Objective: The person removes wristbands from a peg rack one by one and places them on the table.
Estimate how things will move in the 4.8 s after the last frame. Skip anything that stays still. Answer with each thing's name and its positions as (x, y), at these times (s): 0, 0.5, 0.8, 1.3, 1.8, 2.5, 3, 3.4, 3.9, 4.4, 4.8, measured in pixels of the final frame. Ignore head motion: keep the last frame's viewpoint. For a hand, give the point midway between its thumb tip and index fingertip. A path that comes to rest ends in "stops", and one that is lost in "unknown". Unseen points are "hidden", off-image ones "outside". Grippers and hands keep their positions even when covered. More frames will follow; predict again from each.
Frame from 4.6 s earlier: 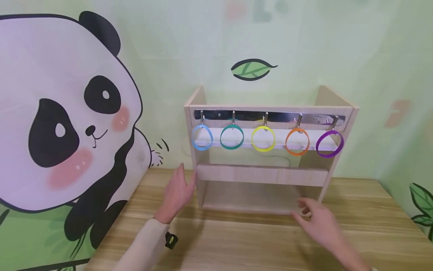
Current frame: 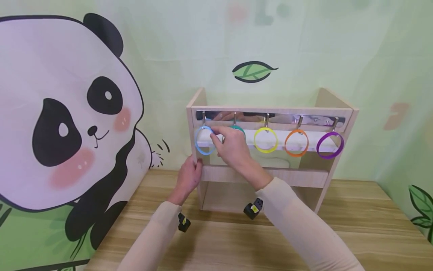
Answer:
light blue wristband: (206, 141) (206, 140) (208, 142) (219, 153) (229, 173) (234, 207) (235, 228) (234, 236) stops
right hand: (209, 132) (210, 129) (212, 129) (221, 139) (226, 159) (229, 189) (229, 209) (228, 217) stops

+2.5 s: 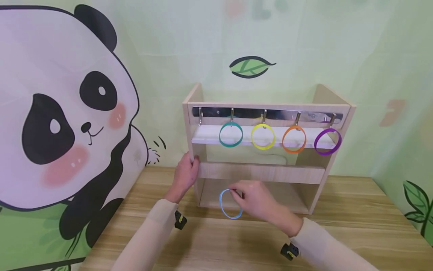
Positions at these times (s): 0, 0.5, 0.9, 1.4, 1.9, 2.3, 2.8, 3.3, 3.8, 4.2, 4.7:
light blue wristband: (231, 204) (232, 225) (231, 233) (231, 236) (232, 235) (230, 234) (224, 231) (221, 228) (220, 226) (220, 224) (220, 222)
right hand: (226, 186) (226, 206) (225, 213) (226, 217) (227, 217) (225, 216) (222, 214) (219, 212) (219, 209) stops

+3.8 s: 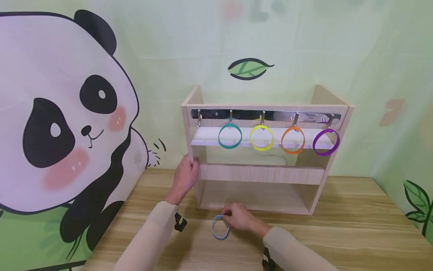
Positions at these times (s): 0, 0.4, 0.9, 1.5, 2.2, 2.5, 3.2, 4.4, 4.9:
right hand: (220, 211) (220, 210) (221, 208) (225, 194) (232, 163) (235, 146) (231, 130) (233, 132) (231, 127)

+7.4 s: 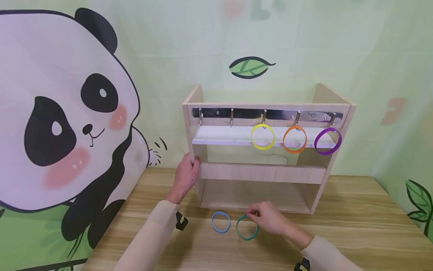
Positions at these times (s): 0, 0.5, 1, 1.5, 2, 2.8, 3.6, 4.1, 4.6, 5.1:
right hand: (241, 210) (242, 216) (241, 216) (240, 211) (240, 210) (245, 204) (255, 181) (264, 154) (266, 135) (262, 132)

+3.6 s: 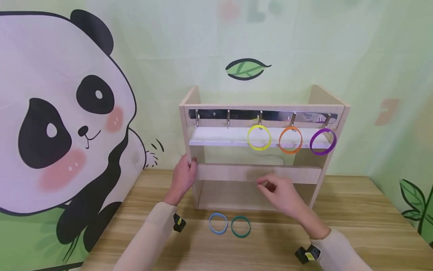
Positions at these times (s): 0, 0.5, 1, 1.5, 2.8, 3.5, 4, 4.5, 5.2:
yellow wristband: (259, 138) (259, 138) (259, 138) (258, 138) (262, 144) (265, 166) (266, 186) (265, 205) (266, 227)
right hand: (252, 182) (260, 155) (263, 136) (259, 133) (261, 131) (261, 151) (260, 171) (259, 188) (259, 210)

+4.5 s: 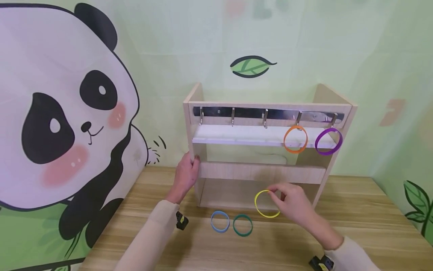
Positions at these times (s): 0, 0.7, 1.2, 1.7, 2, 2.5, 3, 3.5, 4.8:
yellow wristband: (268, 204) (269, 226) (270, 240) (271, 243) (271, 240) (270, 232) stops
right hand: (262, 187) (262, 209) (262, 221) (263, 225) (263, 223) (262, 216) (262, 214) (262, 210) (281, 169)

